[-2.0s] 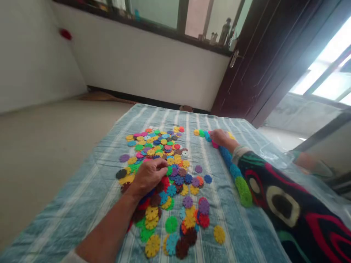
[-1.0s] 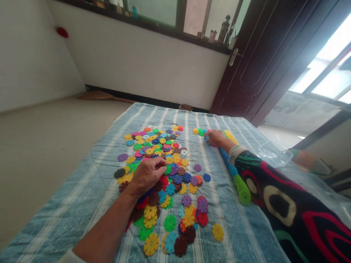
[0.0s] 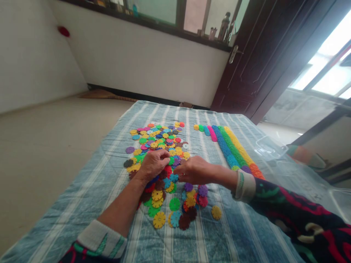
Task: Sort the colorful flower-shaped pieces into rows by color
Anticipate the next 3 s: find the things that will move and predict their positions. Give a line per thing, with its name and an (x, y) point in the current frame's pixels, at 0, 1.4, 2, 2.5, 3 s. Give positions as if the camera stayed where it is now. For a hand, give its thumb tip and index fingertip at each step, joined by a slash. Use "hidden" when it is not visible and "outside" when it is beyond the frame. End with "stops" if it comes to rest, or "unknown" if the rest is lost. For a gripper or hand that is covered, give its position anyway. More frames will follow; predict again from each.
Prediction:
light blue flower piece: (174, 178) (208, 133) (207, 133) hidden hidden
right hand: (180, 178)/(178, 177) (211, 133)/(209, 134) (209, 134)/(207, 131) (208, 135)/(204, 131) (207, 156)/(204, 155)

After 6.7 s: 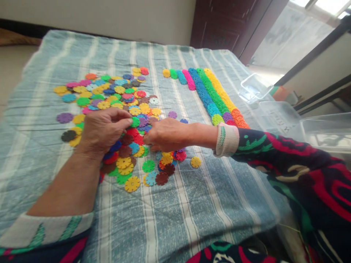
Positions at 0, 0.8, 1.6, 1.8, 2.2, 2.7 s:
light blue flower piece: (134, 148) hidden (157, 108) (180, 81) (181, 84) (180, 84)
left hand: (130, 120)/(131, 117) (128, 124)/(131, 124) stops
right hand: (155, 146)/(154, 148) (140, 149)/(145, 151) (160, 105)/(161, 110) (183, 79)/(181, 82) (183, 81)/(181, 83) (183, 83)/(182, 83)

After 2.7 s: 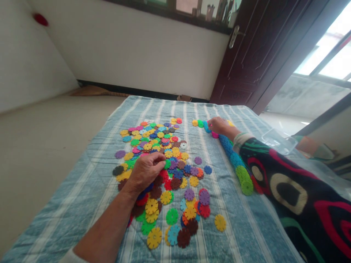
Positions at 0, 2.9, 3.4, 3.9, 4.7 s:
right hand: (211, 129)/(209, 128) (189, 157)/(187, 157) (176, 164)/(170, 161) (179, 169)/(173, 165) (182, 171)/(174, 167)

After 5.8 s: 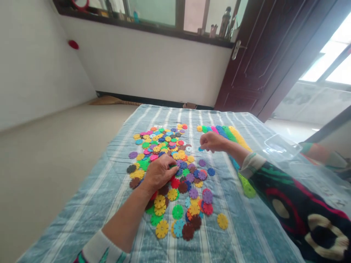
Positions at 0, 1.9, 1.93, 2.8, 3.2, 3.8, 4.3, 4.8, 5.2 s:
light blue flower piece: (201, 149) (211, 134) (211, 134) (213, 137) stops
light blue flower piece: hidden hidden hidden hidden hidden hidden (170, 167) (195, 178) (194, 177)
left hand: (177, 167)/(176, 168) (176, 166)/(175, 169) (176, 167)/(175, 169) (172, 165)/(174, 166) (164, 158)/(168, 159) (165, 172)/(167, 170) (169, 167)/(168, 167) (192, 178)/(194, 182) (171, 163)/(171, 166)
right hand: (203, 149)/(204, 149) (212, 139)/(207, 135) (213, 139)/(207, 135) (197, 171)/(196, 171) (196, 179)/(195, 174) (197, 180)/(194, 179) (196, 180)/(195, 179) (196, 178)/(193, 180) (198, 176)/(196, 181)

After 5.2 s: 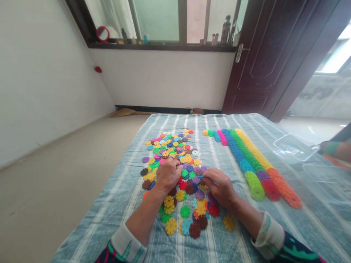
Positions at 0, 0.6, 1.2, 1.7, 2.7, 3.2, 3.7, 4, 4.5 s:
light blue flower piece: (200, 178) (212, 156) (218, 138) stops
left hand: (179, 166)/(179, 169) (182, 167)/(181, 168) (183, 169)/(182, 168) (184, 168)/(183, 169) (183, 163)/(183, 156) (183, 163)/(183, 159) stops
right hand: (204, 177)/(202, 183) (215, 154)/(214, 158) (220, 135)/(220, 136) (219, 138)/(217, 139) (193, 157)/(191, 159) (221, 137)/(221, 140) (221, 137)/(220, 136) (215, 141)/(214, 143) (198, 174)/(197, 175)

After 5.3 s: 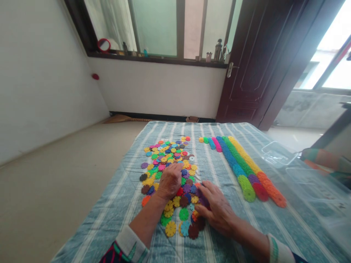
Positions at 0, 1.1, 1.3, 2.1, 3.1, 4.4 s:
light blue flower piece: hidden hidden hidden hidden (199, 154) (211, 146)
left hand: (179, 172)/(185, 166) (170, 169)/(175, 165) (169, 169)/(174, 166) (179, 165)/(179, 167) (196, 153)/(199, 155) (209, 147)/(210, 147)
right hand: (196, 208)/(194, 187) (188, 201)/(184, 202) (191, 193)/(188, 199) (191, 191)/(189, 200) (201, 192)/(203, 201) (199, 193)/(198, 198)

